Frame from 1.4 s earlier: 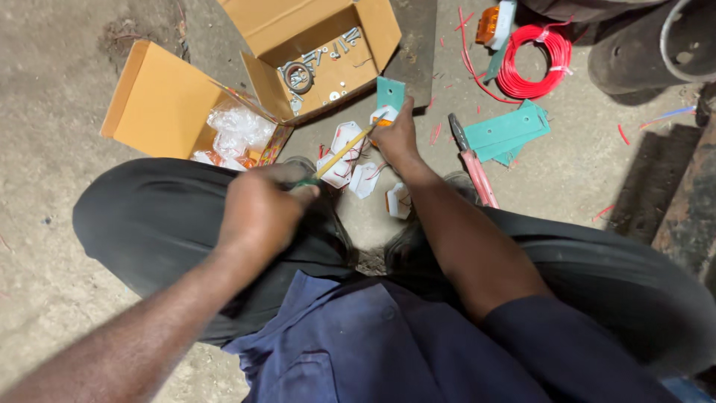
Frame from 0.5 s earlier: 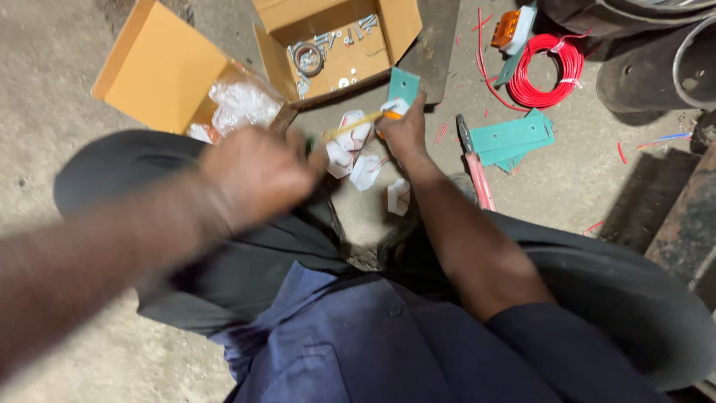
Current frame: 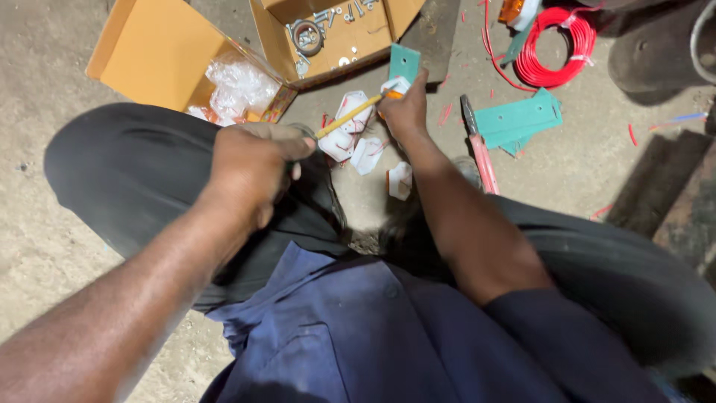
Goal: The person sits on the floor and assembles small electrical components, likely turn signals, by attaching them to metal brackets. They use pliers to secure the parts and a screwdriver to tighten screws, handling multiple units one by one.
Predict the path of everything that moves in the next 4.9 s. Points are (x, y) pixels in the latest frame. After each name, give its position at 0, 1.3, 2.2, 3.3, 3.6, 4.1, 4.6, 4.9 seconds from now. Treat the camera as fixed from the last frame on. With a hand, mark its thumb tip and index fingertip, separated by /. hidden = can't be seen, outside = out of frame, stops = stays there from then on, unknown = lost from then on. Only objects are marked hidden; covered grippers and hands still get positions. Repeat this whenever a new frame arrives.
green-handled screwdriver with yellow shaft: (331, 128) (337, 133) (343, 13) outside outside (368, 63) (345, 152) (350, 150)
amber lamp mounted on teal plate: (398, 83) (403, 79) (394, 92) outside (385, 17) (412, 101) (414, 109) (410, 107)
left hand: (300, 149)/(301, 146) (312, 133)/(317, 146) (332, 87)/(301, 64) (325, 17)/(305, 12) (345, 37)/(324, 23) (388, 132)/(372, 129) (320, 204)/(311, 177) (324, 197)/(317, 174)
right hand: (381, 102)/(409, 69) (386, 97)/(419, 63) (381, 110)/(383, 67) (369, 94)/(367, 104) (457, 45)/(448, 47) (417, 73)/(426, 64) (400, 96)/(426, 75) (392, 95)/(422, 78)

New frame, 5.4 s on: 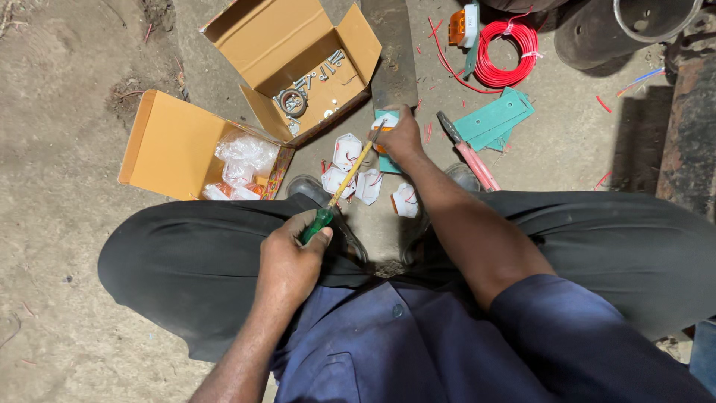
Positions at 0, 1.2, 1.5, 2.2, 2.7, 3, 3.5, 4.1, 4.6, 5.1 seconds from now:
green-handled screwdriver with yellow shaft: (342, 187) (325, 173) (319, 168) (325, 180) (327, 173) (323, 166) (327, 171) (324, 177) (324, 184) (325, 185)
amber lamp mounted on teal plate: (386, 134) (375, 133) stops
left hand: (326, 231)/(317, 214) (305, 197)/(300, 196) (309, 201)/(302, 182) (306, 191)/(304, 199) (315, 209)/(307, 189) (313, 196)/(300, 188) (308, 190)/(303, 189) (291, 197)/(298, 203) (300, 205)/(298, 203) (307, 206)/(306, 201)
right hand: (370, 135)/(387, 111) (360, 135)/(379, 112) (360, 134)/(378, 110) (358, 134)/(373, 108) (357, 130)/(368, 125) (359, 131)/(369, 126) (361, 133)/(368, 128) (359, 135)/(380, 107) stops

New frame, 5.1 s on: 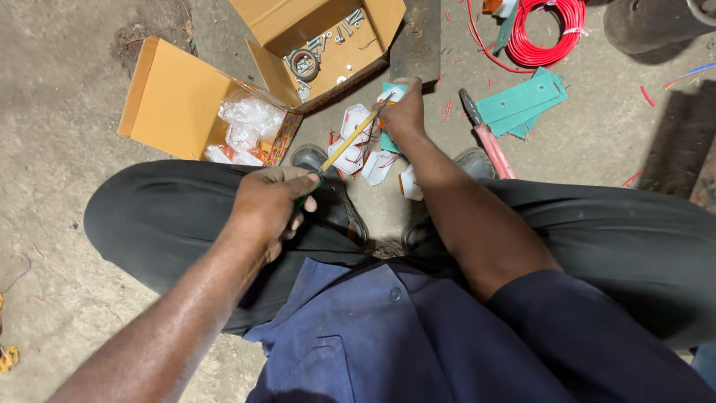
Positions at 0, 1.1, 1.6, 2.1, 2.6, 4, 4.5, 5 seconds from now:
green-handled screwdriver with yellow shaft: (333, 157) (339, 150) (335, 146) (337, 133) (346, 156) (340, 155) (346, 155) (342, 141)
left hand: (313, 177)/(313, 172) (311, 174)/(314, 179) (304, 168)/(296, 159) (310, 180)/(317, 158) (330, 194)/(331, 169) (319, 187)/(317, 172) (319, 184)/(325, 178) (318, 176)/(322, 155)

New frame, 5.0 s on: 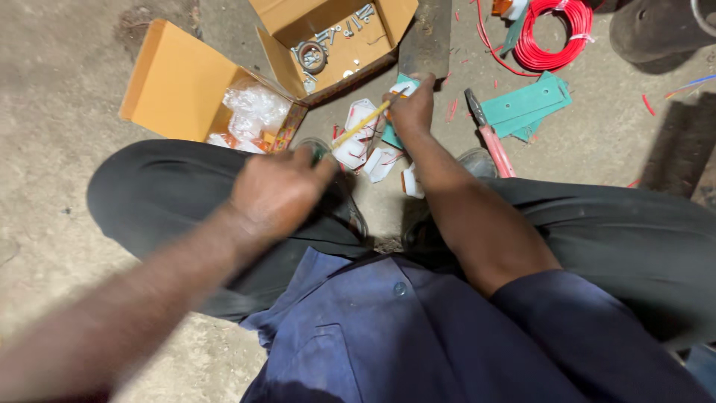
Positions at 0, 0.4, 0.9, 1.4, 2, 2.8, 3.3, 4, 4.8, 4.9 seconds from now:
green-handled screwdriver with yellow shaft: (349, 134) (353, 143) (345, 153) (341, 145) (346, 139) (354, 142) (355, 135) (351, 149) (332, 156) (333, 155)
left hand: (323, 168)/(328, 147) (327, 175)/(329, 162) (335, 171)/(339, 170) (323, 155)/(319, 156) (328, 180)/(330, 166) (334, 176)/(333, 160) (314, 181)/(321, 169) (345, 175)/(343, 162) (343, 171)/(344, 153) (342, 154)/(332, 136)

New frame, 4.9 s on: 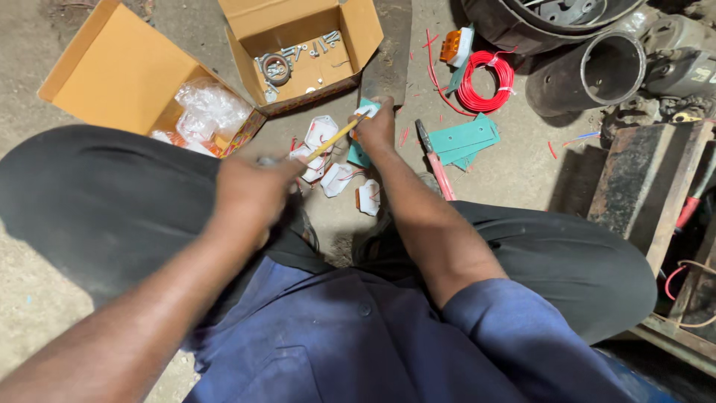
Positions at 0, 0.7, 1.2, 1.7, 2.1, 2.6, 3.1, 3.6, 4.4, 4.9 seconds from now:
green-handled screwdriver with yellow shaft: (318, 152) (314, 116) (366, 165) (369, 164) (367, 162) (361, 166) stops
amber lamp mounted on teal plate: (364, 119) (399, 121) (480, 69) (471, 62) (476, 65) stops
amber lamp with white base and wires: (367, 197) (367, 197) (367, 197) (367, 197) (382, 184) (400, 168) (405, 71) (412, 83) (377, 73) hidden
teal plate with holes: (463, 138) (463, 138) (463, 138) (463, 138) (446, 144) (470, 131) (465, 53) (478, 69) (427, 67) (426, 66)
left hand: (305, 165)/(296, 146) (291, 150)/(281, 129) (342, 194)/(333, 185) (352, 204)/(350, 202) (378, 205)/(378, 201) (404, 174)/(404, 174) (408, 58)/(402, 60) (402, 62)/(404, 80) (423, 84)/(418, 89) (415, 83)/(418, 80)
right hand: (349, 114)/(374, 95) (379, 109)/(417, 75) (479, 83)/(494, 41) (492, 83)/(487, 64) (463, 160)/(451, 132) (475, 142)/(480, 131) (463, 54)/(454, 44) (463, 94)/(463, 58) (431, 108)/(429, 71) (429, 106)/(425, 72)

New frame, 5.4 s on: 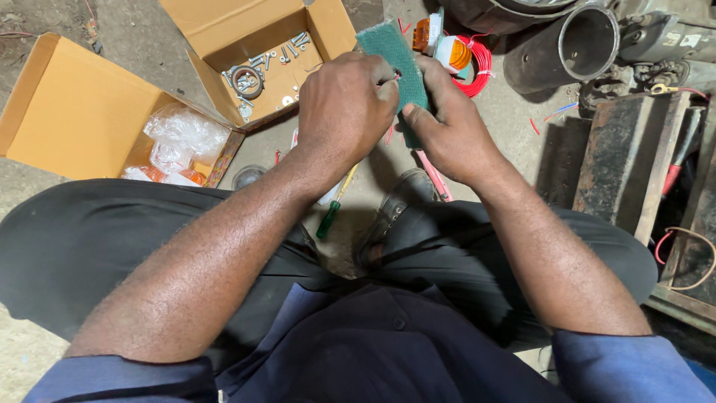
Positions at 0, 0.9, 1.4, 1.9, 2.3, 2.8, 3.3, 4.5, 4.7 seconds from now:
amber lamp with white base and wires: hidden (380, 62) (388, 51) (396, 38) (397, 110) (418, 109) (409, 89) (393, 55) (404, 72)
teal plate with holes: (401, 78) (405, 72) (402, 72) (417, 84) (426, 85) (446, 104) (451, 115) (393, 108) (395, 118)
left hand: (390, 87)/(385, 79) (390, 74)/(377, 58) (392, 67)/(384, 62) (395, 76)/(387, 52) (404, 83)/(404, 59) (418, 112)/(415, 76) (416, 99)/(418, 46) (414, 72)/(381, 7) (426, 88)/(407, 19)
right hand: (408, 111)/(404, 63) (407, 110)/(411, 41) (400, 113)/(406, 49) (424, 75)/(418, 47) (439, 65)/(444, 65) (490, 27)/(480, 42) (492, 32)/(487, 35) (385, 104)/(441, 23) (383, 114)/(425, 23)

